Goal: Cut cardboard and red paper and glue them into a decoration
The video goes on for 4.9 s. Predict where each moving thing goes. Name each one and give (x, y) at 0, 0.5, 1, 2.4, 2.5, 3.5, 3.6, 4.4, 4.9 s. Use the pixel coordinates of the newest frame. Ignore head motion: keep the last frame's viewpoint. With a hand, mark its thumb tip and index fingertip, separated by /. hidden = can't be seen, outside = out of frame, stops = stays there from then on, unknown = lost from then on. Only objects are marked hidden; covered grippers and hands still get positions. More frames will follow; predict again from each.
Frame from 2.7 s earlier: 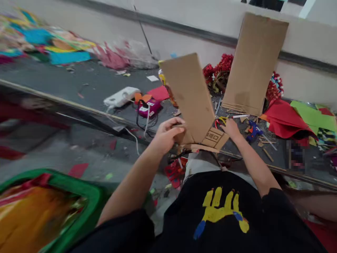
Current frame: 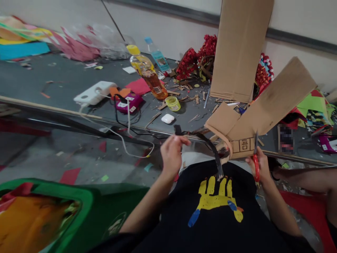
fan-shaped cardboard decoration: hidden (236, 131) (230, 129) (230, 130) (230, 130) (229, 129) (229, 129) (226, 127) (227, 127)
red and yellow scissors: (256, 158) (256, 158) hidden (246, 156) (246, 156) (247, 154) (247, 153) (245, 149) (248, 148)
long rectangular cardboard piece: hidden (292, 98) (284, 107) (275, 113) (274, 113) (274, 114) (275, 113) (270, 109) (275, 106)

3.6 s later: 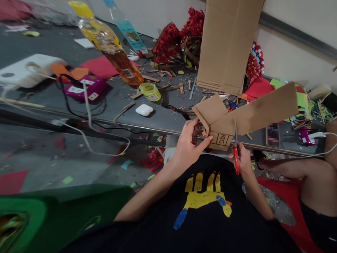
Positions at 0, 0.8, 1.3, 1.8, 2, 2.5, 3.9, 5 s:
red and yellow scissors: (236, 148) (234, 145) (237, 143) (239, 142) (237, 145) (238, 144) (234, 143) (237, 138)
long rectangular cardboard piece: (266, 108) (261, 104) (266, 101) (270, 120) (268, 121) (267, 113) (262, 113) (268, 131)
left hand: (210, 137)/(203, 119) (208, 136)/(200, 119) (210, 137)/(200, 119) (209, 135)/(203, 114) (209, 136)/(203, 115) (211, 135)/(205, 116) (208, 137)/(205, 117) (208, 133)/(211, 122)
right hand: (230, 152)/(231, 149) (225, 146)/(228, 145) (227, 145)/(234, 146) (231, 146)/(235, 146) (230, 147)/(231, 143) (241, 149)/(225, 145) (227, 147)/(228, 144) (232, 142)/(233, 146)

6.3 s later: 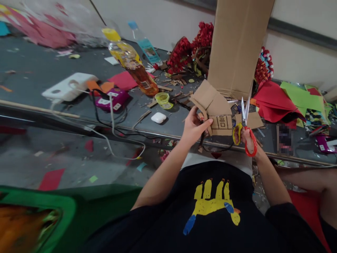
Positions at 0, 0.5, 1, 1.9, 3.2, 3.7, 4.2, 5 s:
fan-shaped cardboard decoration: (215, 109) (217, 114) (218, 118) (220, 121) (221, 122) (224, 128) (224, 127) (220, 119)
red and yellow scissors: (245, 129) (241, 143) (243, 145) (246, 146) (247, 147) (246, 146) (247, 146) (250, 139)
left hand: (214, 120)/(205, 107) (217, 124)/(206, 115) (220, 132)/(207, 122) (221, 136)/(209, 124) (217, 139)/(212, 128) (218, 143)/(214, 133) (217, 141)/(214, 131) (220, 130)/(210, 119)
right hand: (247, 131)/(234, 133) (233, 144)/(235, 140) (238, 150)/(240, 145) (240, 152)/(244, 148) (243, 151)/(247, 150) (239, 150)/(246, 148) (243, 149)/(247, 149) (248, 144)/(241, 144)

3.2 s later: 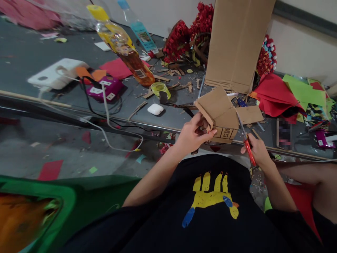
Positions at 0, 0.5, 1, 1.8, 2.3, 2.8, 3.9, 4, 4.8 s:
fan-shaped cardboard decoration: (220, 115) (224, 121) (223, 120) (219, 111) (237, 114) (235, 126) (239, 131) (235, 132) (231, 135)
red and yellow scissors: (246, 141) (245, 140) (246, 140) (250, 133) (263, 128) (266, 134) (264, 138) (262, 138) (258, 144)
left hand: (216, 132)/(211, 120) (217, 136)/(213, 126) (216, 134)/(213, 124) (219, 123)/(210, 112) (227, 138)/(222, 117) (226, 120)/(230, 107) (224, 133)/(234, 132) (223, 134)/(232, 132) (222, 139)/(230, 140)
right hand: (242, 145)/(246, 144) (238, 144)/(245, 142) (242, 142)/(246, 143) (247, 138)/(240, 137) (247, 128)/(251, 124) (250, 132)/(254, 128) (247, 136)/(253, 135) (246, 137)/(252, 136) (243, 142)/(248, 141)

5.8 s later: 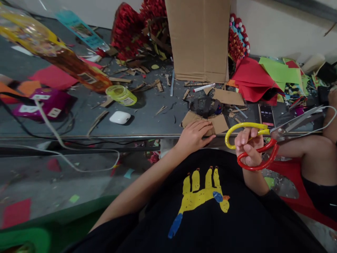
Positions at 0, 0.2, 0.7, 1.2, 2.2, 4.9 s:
red and yellow scissors: (266, 138) (266, 136) (259, 128) (247, 129) (249, 132) hidden
left hand: (214, 135)/(213, 128) (217, 137)/(217, 133) (230, 135)/(232, 136) (219, 139)/(220, 140) (221, 139)/(223, 139) (243, 131)/(245, 130)
right hand: (244, 145)/(250, 139) (240, 139)/(249, 137) (233, 135)/(243, 132) (222, 139)/(232, 134) (228, 139)/(236, 136) unknown

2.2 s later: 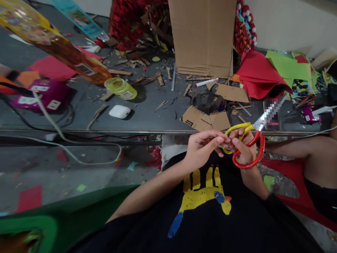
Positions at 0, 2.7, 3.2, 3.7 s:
left hand: (224, 139)/(226, 139) (247, 130)/(249, 129) (246, 122)/(246, 121) (171, 136)/(175, 134)

